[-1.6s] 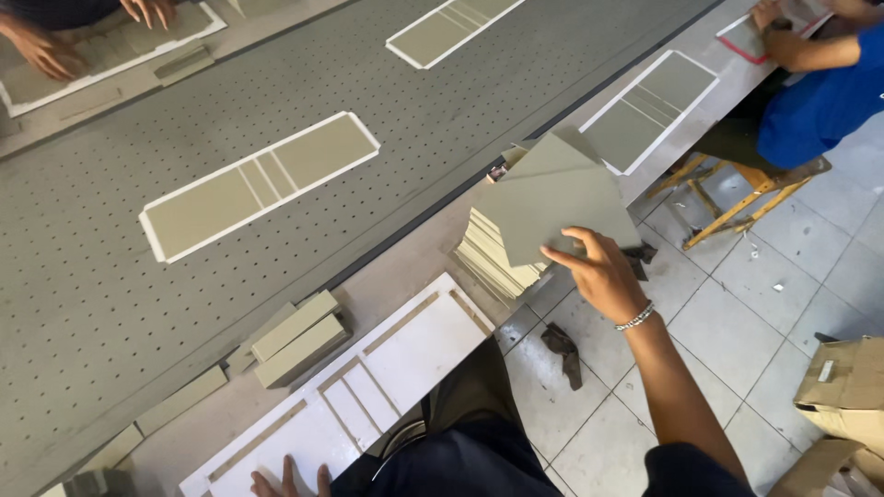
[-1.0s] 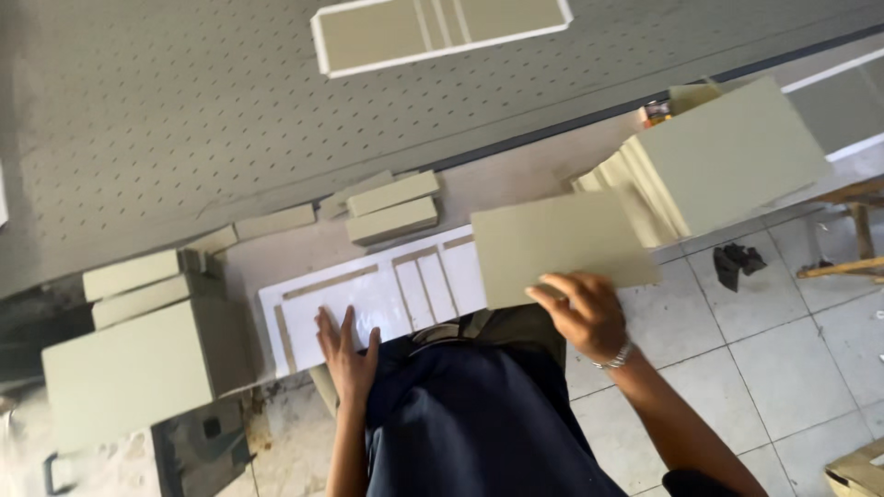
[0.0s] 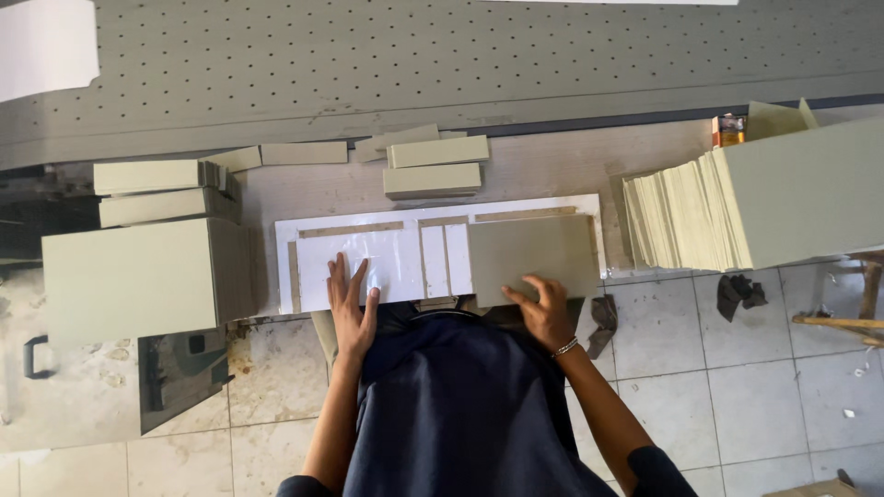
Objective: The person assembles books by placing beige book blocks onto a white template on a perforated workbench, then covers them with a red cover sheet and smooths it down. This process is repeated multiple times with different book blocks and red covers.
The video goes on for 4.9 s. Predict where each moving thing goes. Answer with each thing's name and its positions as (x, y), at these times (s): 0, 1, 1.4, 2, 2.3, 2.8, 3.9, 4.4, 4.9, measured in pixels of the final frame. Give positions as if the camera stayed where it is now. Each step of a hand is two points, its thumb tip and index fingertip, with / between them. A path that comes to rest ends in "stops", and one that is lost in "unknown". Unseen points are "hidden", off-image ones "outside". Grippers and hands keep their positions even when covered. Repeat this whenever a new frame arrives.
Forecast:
large grey cardboard panel: (130, 282) (130, 282) (135, 287) (359, 281) (359, 273) stops
narrow grey cardboard strip: (431, 178) (431, 178) (431, 178) (431, 178) (431, 178) (431, 178) (433, 179) (398, 189) (432, 252)
left hand: (379, 288)/(367, 263) (217, 331)/(188, 294) (165, 348)/(172, 310) (390, 323)/(402, 307) (389, 317)/(405, 298) (407, 282)/(402, 259) (406, 199)/(417, 167) (386, 229)/(389, 185) (438, 286)/(432, 257)
right hand: (527, 296)/(508, 290) (505, 294)/(504, 287) (513, 295)/(513, 290) (503, 292)/(507, 286) (504, 292)/(508, 287) (501, 289)/(519, 234) (471, 163)/(462, 143) (473, 167)/(465, 141) (470, 141)/(470, 128)

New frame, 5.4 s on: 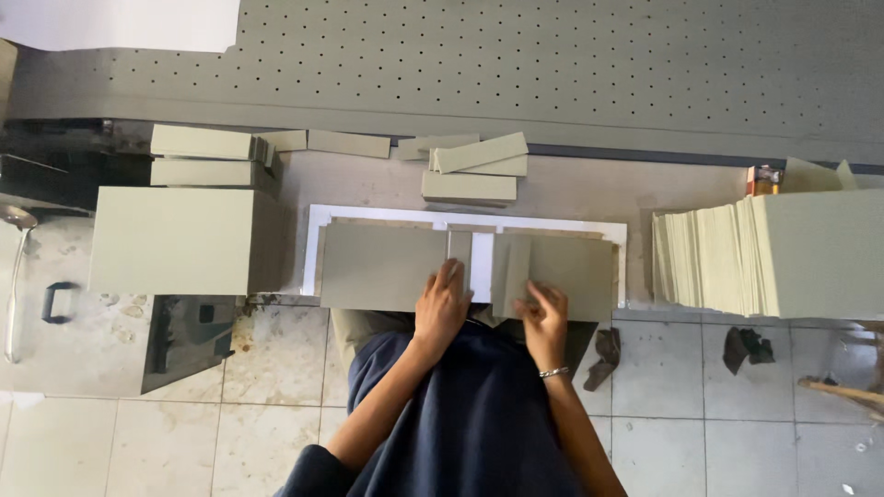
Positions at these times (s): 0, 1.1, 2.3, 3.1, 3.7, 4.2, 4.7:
narrow grey cardboard strip: (515, 276) (480, 266) stops
left hand: (470, 294)/(461, 267) (460, 285)/(461, 265) (458, 287)/(460, 248) (458, 285)/(460, 248) (459, 263)/(463, 245) (416, 265)/(405, 242) (343, 302)/(330, 283)
right hand: (515, 301)/(531, 281) (477, 294)/(491, 277) (470, 291)/(480, 237) (473, 274)/(486, 230) (475, 269)/(486, 238) (551, 225)/(607, 205) (535, 113)/(565, 29)

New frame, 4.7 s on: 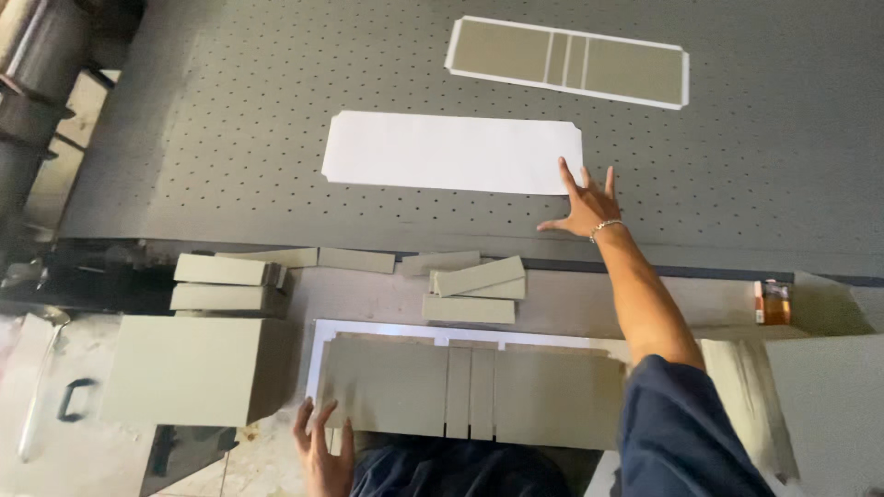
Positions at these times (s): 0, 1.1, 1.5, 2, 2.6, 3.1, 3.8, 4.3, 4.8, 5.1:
red cover sheet with white back: (453, 152) (465, 269) (470, 409) (473, 398) (475, 389) (474, 391) (476, 390) (471, 383) stops
left hand: (346, 423)/(334, 404) (235, 289)/(196, 275) (298, 399)/(316, 377) (313, 368)/(320, 347) (323, 360)/(331, 337) (324, 361)/(335, 337) (327, 358)/(338, 335) (364, 344)/(340, 318) (464, 375)/(449, 348) (475, 387)/(465, 348)

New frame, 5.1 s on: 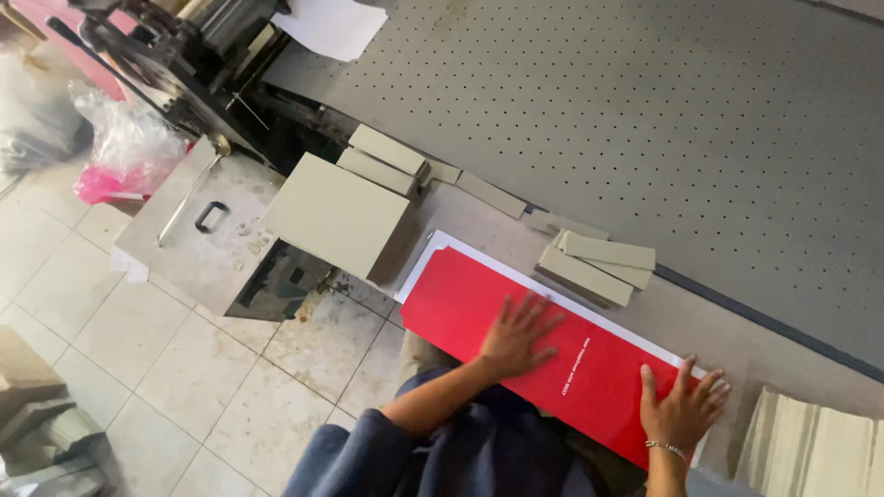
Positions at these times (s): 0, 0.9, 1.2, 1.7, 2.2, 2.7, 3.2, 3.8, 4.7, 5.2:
large grey cardboard panel: hidden hidden hidden hidden hidden hidden (766, 311) outside stops
large grey cardboard panel: hidden hidden hidden hidden hidden hidden (526, 214) (775, 220) stops
narrow grey cardboard strip: hidden hidden hidden hidden hidden hidden (622, 250) outside stops
narrow grey cardboard strip: hidden hidden hidden hidden hidden hidden (636, 267) (872, 243) stops
red cover sheet with white back: (547, 351) (547, 351) (547, 351) (547, 351) (550, 347) (567, 324) (606, 262) (787, 223) stops
left hand: (558, 351)/(564, 314) (546, 334)/(539, 297) (539, 312)/(543, 282) (489, 287)/(487, 257) (523, 393)/(553, 389) (472, 289)/(480, 287) (478, 159)/(470, 151) (460, 194)/(495, 175) unknown
right hand: (647, 370)/(692, 360) (655, 370)/(698, 355) (658, 370)/(698, 355) (480, 338)/(494, 305) (569, 408)/(563, 373) (689, 415)/(685, 399) (811, 319)/(830, 320) (832, 350)/(781, 293) outside outside

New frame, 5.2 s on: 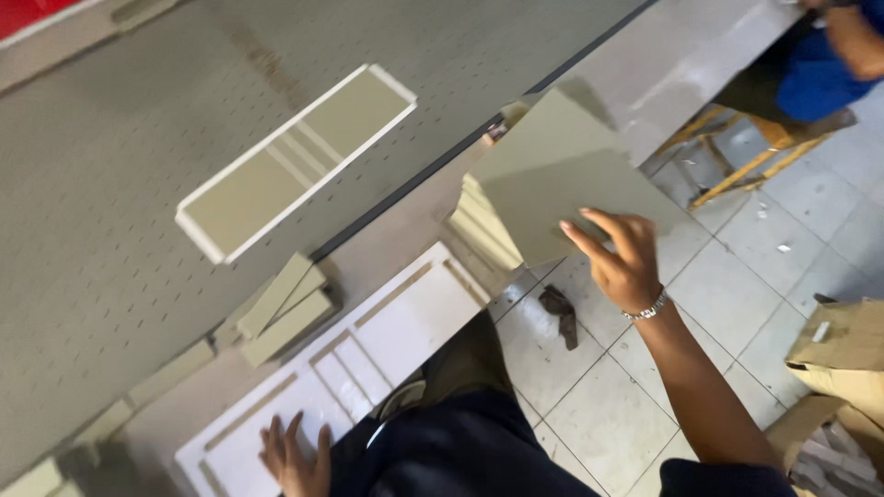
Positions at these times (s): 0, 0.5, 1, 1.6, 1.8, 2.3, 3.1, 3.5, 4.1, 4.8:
large grey cardboard panel: (569, 184) (440, 332) (426, 321) (423, 312) (425, 313) (423, 312) (424, 315) stops
large grey cardboard panel: outside outside outside outside outside (268, 456) (271, 441) (264, 449) stops
narrow grey cardboard strip: (287, 329) (287, 329) (287, 329) (287, 329) (287, 329) (287, 329) (287, 329) (283, 321) (269, 330) (219, 342)
narrow grey cardboard strip: (276, 294) (276, 294) (276, 294) (276, 294) (276, 294) (276, 294) (276, 294) (268, 289) (268, 287) (329, 281)
left hand: (327, 431)/(298, 417) (324, 424)/(296, 414) (260, 458)/(243, 443) outside outside (317, 480)/(317, 462) (324, 463)/(317, 443) (279, 362)/(252, 336) (246, 368)/(235, 341) (257, 390)/(213, 376)
right hand: (600, 234)/(564, 223) (446, 371)/(421, 375) (433, 355)/(407, 362) (433, 363)/(405, 365) (433, 363)/(405, 365) (435, 361)/(403, 364) (429, 380)/(398, 363) (312, 291)/(299, 280) (298, 281)/(276, 270) (341, 318)/(347, 279)

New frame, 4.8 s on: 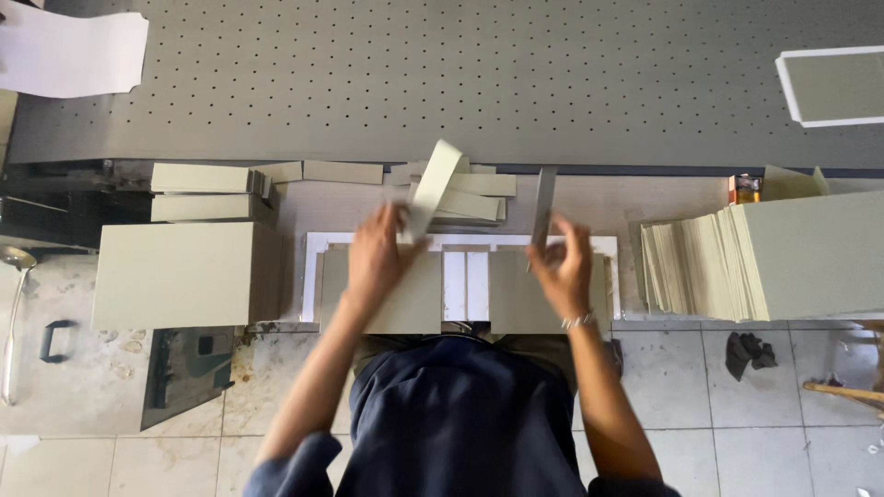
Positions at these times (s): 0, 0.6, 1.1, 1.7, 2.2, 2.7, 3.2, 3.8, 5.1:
narrow grey cardboard strip: (431, 189) (453, 292) (452, 284) (450, 284) (452, 285) (442, 293) (442, 293) (442, 293) hidden
narrow grey cardboard strip: (543, 210) (480, 289) (476, 284) (474, 284) (475, 285) (464, 292) (464, 292) (464, 292) hidden
red cover sheet with white back: (66, 52) (66, 52) (66, 52) (66, 52) (66, 52) (66, 52) (66, 52) outside (535, 300)
left hand: (424, 247)/(407, 211) (469, 336)/(454, 296) (462, 325)/(450, 289) (457, 318)/(451, 288) (450, 299)/(446, 277) (439, 272)/(432, 250) (403, 282)/(372, 246) (376, 265)/(341, 231) (304, 291)/(308, 286)
right hand: (526, 246)/(553, 219) (473, 322)/(484, 293) (470, 319)/(481, 288) (469, 316)/(478, 286) (475, 297)/(491, 270) (475, 229)/(480, 225) (378, 126)/(370, 79) (372, 97)/(349, 91) (614, 286)/(609, 271)

